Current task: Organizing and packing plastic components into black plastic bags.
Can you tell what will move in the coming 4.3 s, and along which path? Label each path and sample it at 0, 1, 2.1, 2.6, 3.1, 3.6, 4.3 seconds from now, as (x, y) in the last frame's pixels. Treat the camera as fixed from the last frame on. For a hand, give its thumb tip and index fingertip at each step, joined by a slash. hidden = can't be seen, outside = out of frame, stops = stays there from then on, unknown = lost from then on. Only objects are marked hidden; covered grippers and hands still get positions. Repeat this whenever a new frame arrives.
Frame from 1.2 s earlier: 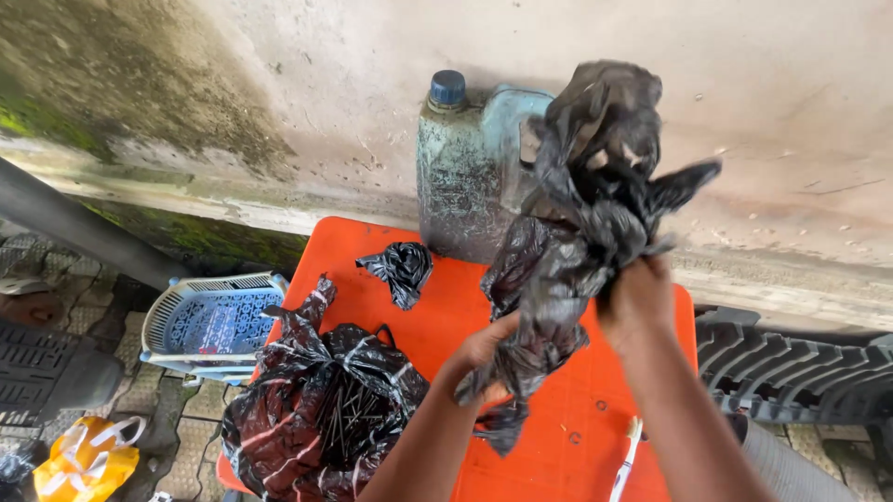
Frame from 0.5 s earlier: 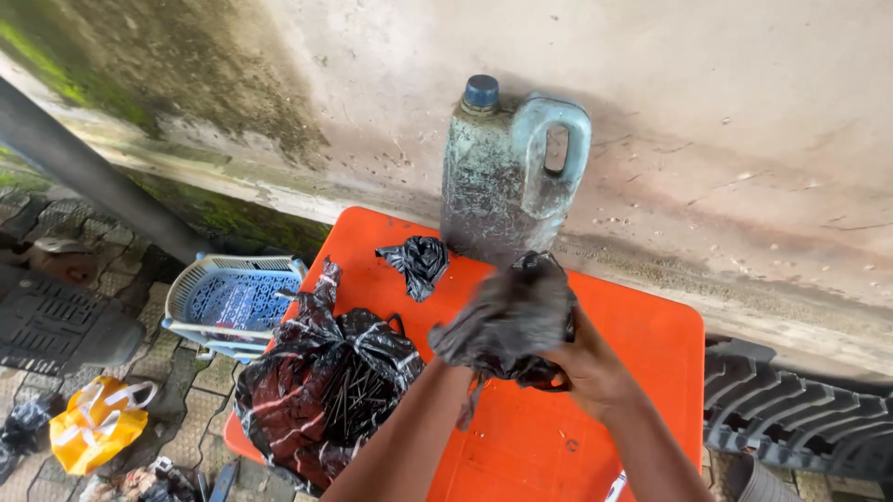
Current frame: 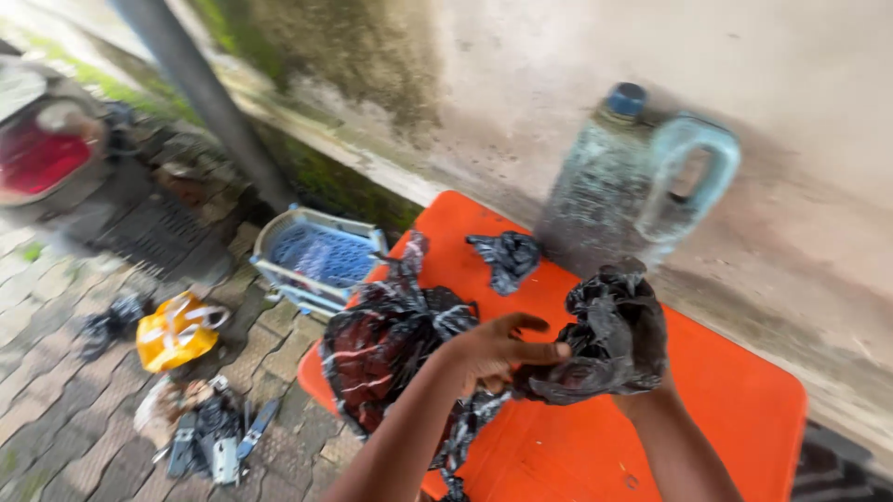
plain black plastic bag: (603, 339) outside (176, 353) stops
black plastic bag with white stripes: (395, 356) (395, 356) (395, 356) (395, 356) (395, 356) (402, 351) (429, 361)
left hand: (562, 342)/(542, 326) (6, 434)/(18, 400) outside outside (89, 212)/(145, 224) (373, 278)/(391, 282) (407, 316)/(411, 310)
right hand: (585, 313)/(573, 301) outside outside outside (66, 241)/(69, 235) (413, 294)/(404, 295) (463, 348)/(507, 342)

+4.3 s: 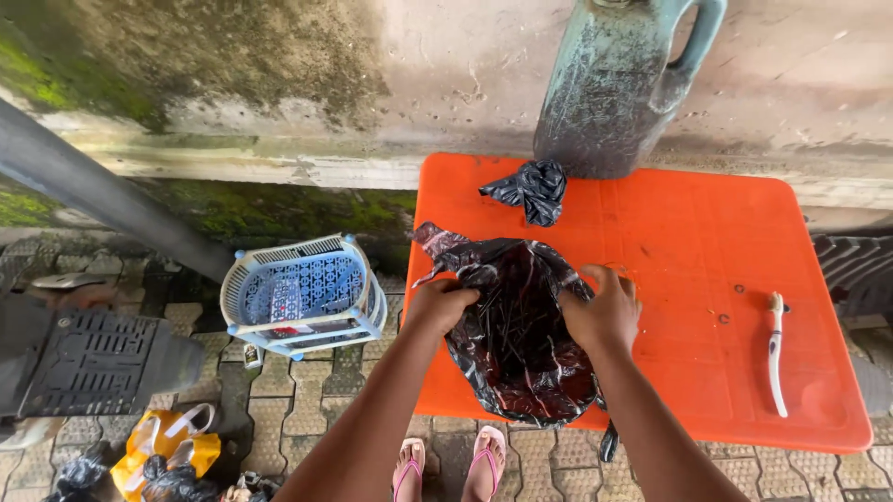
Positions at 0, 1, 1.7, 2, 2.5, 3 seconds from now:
black plastic bag with white stripes: (519, 328) (540, 280) (491, 172) (588, 137) (511, 213) (538, 185)
left hand: (477, 298)/(469, 293) (481, 325)/(464, 252) (529, 198)/(521, 192) (570, 254)/(547, 120) (557, 282)/(560, 261) (474, 218)/(457, 197)
right hand: (558, 297)/(586, 271) (541, 222)/(530, 226) (504, 312)/(527, 226) (531, 222)/(540, 185) (495, 192)/(513, 151) (575, 196)/(581, 201)

